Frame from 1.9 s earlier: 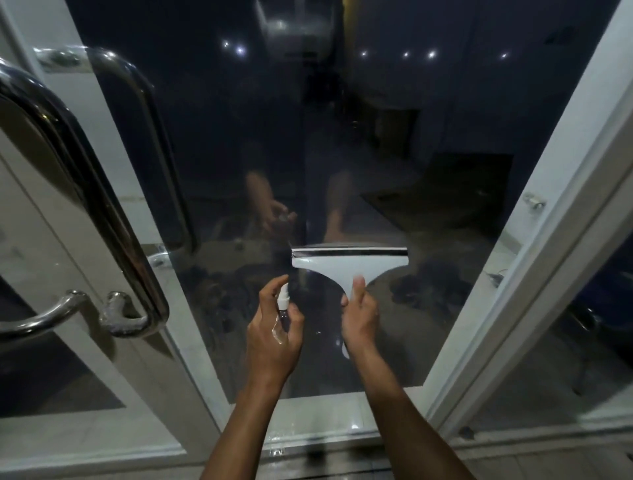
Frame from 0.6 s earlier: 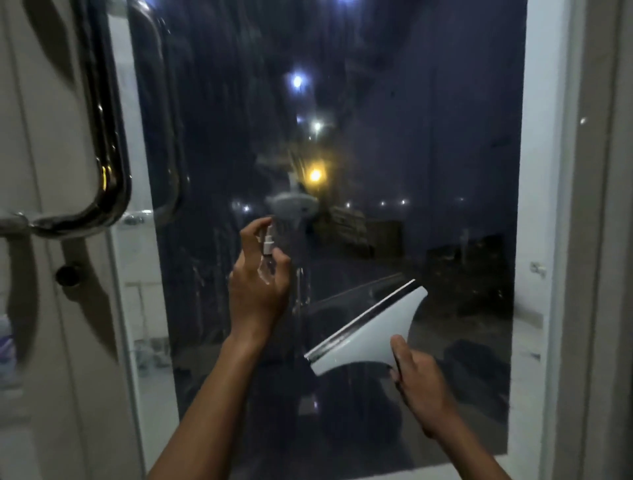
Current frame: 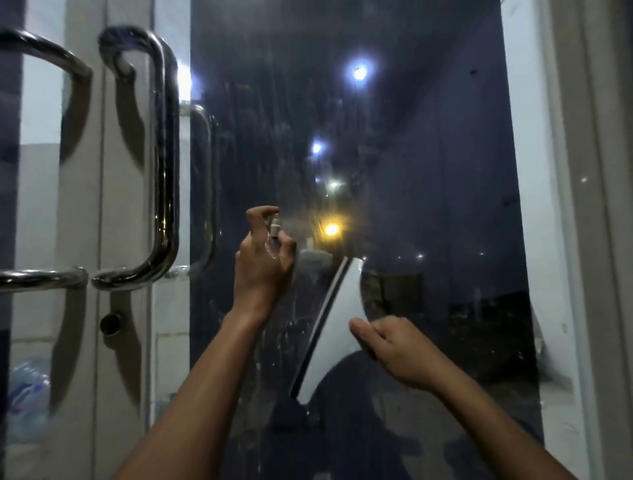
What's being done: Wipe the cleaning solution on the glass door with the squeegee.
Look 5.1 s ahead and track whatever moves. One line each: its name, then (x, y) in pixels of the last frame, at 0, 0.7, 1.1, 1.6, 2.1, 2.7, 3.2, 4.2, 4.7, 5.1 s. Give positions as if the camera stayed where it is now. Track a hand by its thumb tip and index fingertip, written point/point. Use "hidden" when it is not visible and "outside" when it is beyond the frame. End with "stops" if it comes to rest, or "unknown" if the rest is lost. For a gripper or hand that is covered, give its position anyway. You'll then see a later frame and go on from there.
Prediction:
white squeegee: (343, 332) (379, 289) (335, 239) (339, 313) (355, 384) (339, 315) (286, 355) (345, 352) (251, 260) (262, 322)
small clear spray bottle: (273, 240) (260, 256) (252, 268) (262, 284) (263, 322) (223, 331) (198, 340) (206, 352) (169, 345) (170, 352)
left hand: (282, 231)/(273, 213) (271, 246)/(265, 220) (265, 261)/(259, 233) (276, 278)/(268, 249) (275, 312)/(270, 287) (233, 315)/(224, 294) (213, 322)/(205, 297) (219, 339)/(214, 307) (188, 330)/(181, 296) (184, 338)/(176, 305)
right hand: (351, 321)/(382, 358) (376, 274)/(397, 301) (343, 235)/(352, 271) (341, 314)/(321, 344) (362, 385)/(345, 424) (348, 302)/(363, 346) (292, 343)/(311, 377) (344, 342)/(373, 368) (256, 247)/(242, 279) (265, 313)/(245, 342)

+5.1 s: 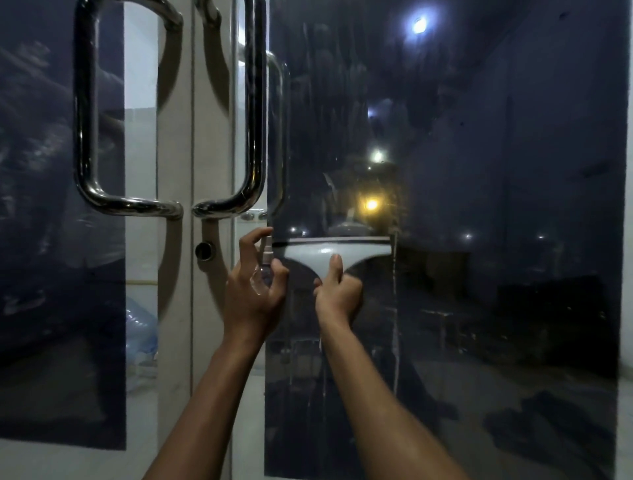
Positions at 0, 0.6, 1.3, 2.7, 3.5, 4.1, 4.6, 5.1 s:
white squeegee: (333, 259) (353, 378) (337, 358) (354, 454) (425, 411) outside outside (447, 458)
small clear spray bottle: (264, 268) (277, 340) (248, 391) (276, 457) (329, 430) (351, 435) (355, 436) (357, 402)
left hand: (275, 257)/(269, 229) (292, 326)/(287, 298) (263, 376)/(253, 347) (292, 440)/(286, 410) (343, 417)/(335, 388) (365, 423)/(357, 392) (370, 424)/(360, 393) (368, 392)/(364, 365)
right hand: (336, 251)/(317, 276) (356, 378)/(335, 397) (337, 359)/(321, 377) (355, 457)/(373, 472) (426, 416)/(445, 457) outside outside (453, 462)/outside

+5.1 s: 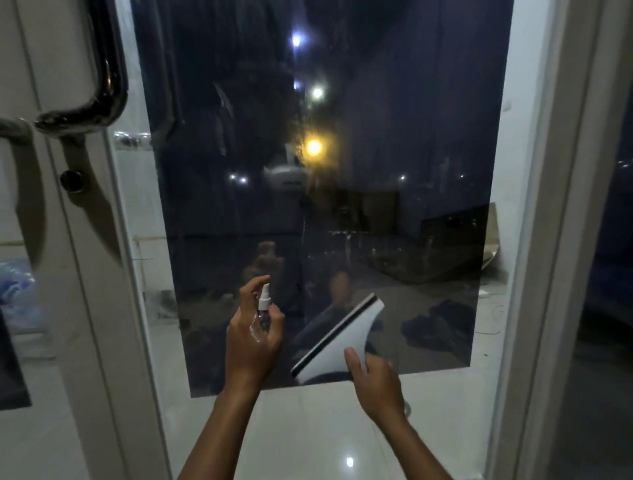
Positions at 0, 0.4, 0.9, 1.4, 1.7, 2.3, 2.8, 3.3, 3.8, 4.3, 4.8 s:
white squeegee: (348, 348) (335, 291) (344, 276) (295, 177) (341, 175) (382, 154) (349, 114) (351, 205) (349, 253) (272, 178) (386, 194)
small clear spray bottle: (262, 315) (261, 227) (272, 173) (270, 161) (274, 164) (267, 168) (266, 167) (255, 176) (263, 203) (243, 190) (254, 188)
left hand: (273, 305)/(267, 281) (273, 221)/(268, 191) (288, 166)/(283, 135) (285, 150)/(277, 126) (289, 155)/(287, 123) (283, 160)/(283, 126) (279, 154)/(277, 122) (271, 164)/(265, 131) (277, 191)/(271, 160) (256, 178)/(247, 147) (266, 177)/(259, 146)
right hand: (351, 350)/(353, 382) (339, 287)/(361, 315) (347, 268)/(365, 296) (283, 175)/(305, 203) (335, 162)/(353, 182) (389, 140)/(401, 184) (354, 106)/(344, 139) (358, 201)/(341, 228) (357, 250)/(352, 286) (265, 176)/(293, 186) (381, 189)/(408, 206)

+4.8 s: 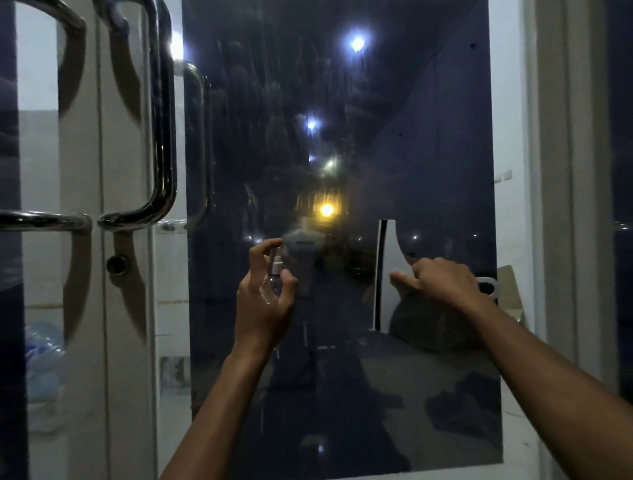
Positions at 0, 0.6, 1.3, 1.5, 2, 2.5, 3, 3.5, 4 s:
white squeegee: (396, 276) (397, 273) (423, 242) (428, 291) (447, 401) (470, 375) (456, 293) (484, 321) (466, 252)
small clear spray bottle: (274, 278) (329, 280) (346, 279) (356, 288) (406, 286) (440, 275) (444, 281) (421, 295) (424, 295)
left hand: (285, 268)/(281, 243) (338, 272)/(336, 247) (356, 270)/(355, 245) (366, 281)/(363, 255) (413, 283)/(415, 257) (447, 271)/(452, 248) (459, 277)/(458, 252) (434, 291)/(435, 262) (435, 290)/(437, 264)
right hand: (391, 272)/(418, 287) (390, 269)/(418, 283) (430, 235)/(422, 261) (435, 286)/(423, 310) (455, 399)/(445, 431) (479, 375)/(466, 400) (448, 304)/(452, 334) (484, 315)/(502, 344) (476, 245)/(465, 274)

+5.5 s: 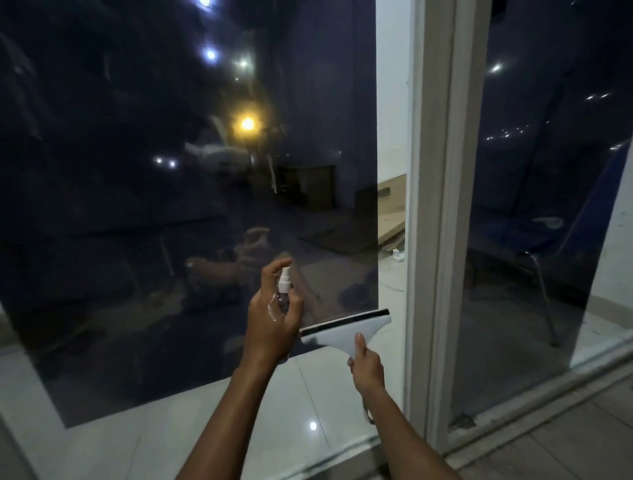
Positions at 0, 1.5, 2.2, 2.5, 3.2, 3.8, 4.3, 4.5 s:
white squeegee: (351, 338) (260, 335) (153, 306) (235, 294) (272, 253) (306, 370) (286, 253) (235, 230)
small clear spray bottle: (281, 297) (143, 310) (93, 339) (117, 333) (155, 319) (181, 348) (193, 312) (190, 282)
left hand: (296, 288)/(291, 260) (157, 293)/(142, 273) (117, 316)/(92, 292) (140, 310)/(117, 285) (172, 302)/(157, 277) (197, 330)/(186, 307) (209, 298)/(198, 271) (204, 268)/(192, 240)
right hand: (359, 333)/(347, 360) (264, 329)/(282, 357) (142, 306)/(181, 320) (231, 293)/(262, 308) (276, 249)/(269, 277) (311, 368)/(303, 395) (294, 253)/(285, 285) (232, 226)/(252, 259)

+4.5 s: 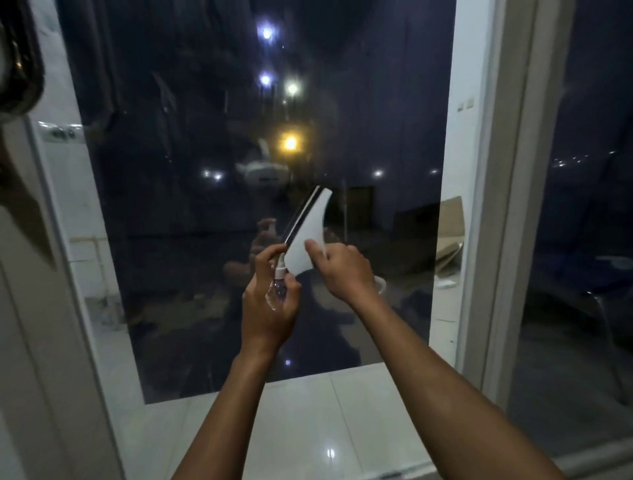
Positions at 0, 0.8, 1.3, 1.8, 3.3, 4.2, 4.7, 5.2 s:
white squeegee: (311, 241) (352, 193) (350, 288) (352, 325) (355, 176) (317, 269) (383, 296) (321, 253)
small clear spray bottle: (278, 284) (290, 263) (287, 277) (296, 258) (292, 218) (283, 271) (284, 295) (287, 273)
left hand: (290, 273)/(284, 247) (300, 253)/(297, 224) (300, 265)/(294, 238) (305, 249)/(303, 225) (305, 209)/(300, 177) (296, 262)/(293, 235) (295, 285)/(293, 261) (297, 265)/(294, 238)
right hand: (310, 238)/(321, 269) (359, 183)/(359, 220) (358, 288)/(339, 314) (360, 321)/(353, 344) (363, 162)/(369, 202) (321, 269)/(321, 300) (386, 296)/(392, 307) (321, 252)/(335, 268)

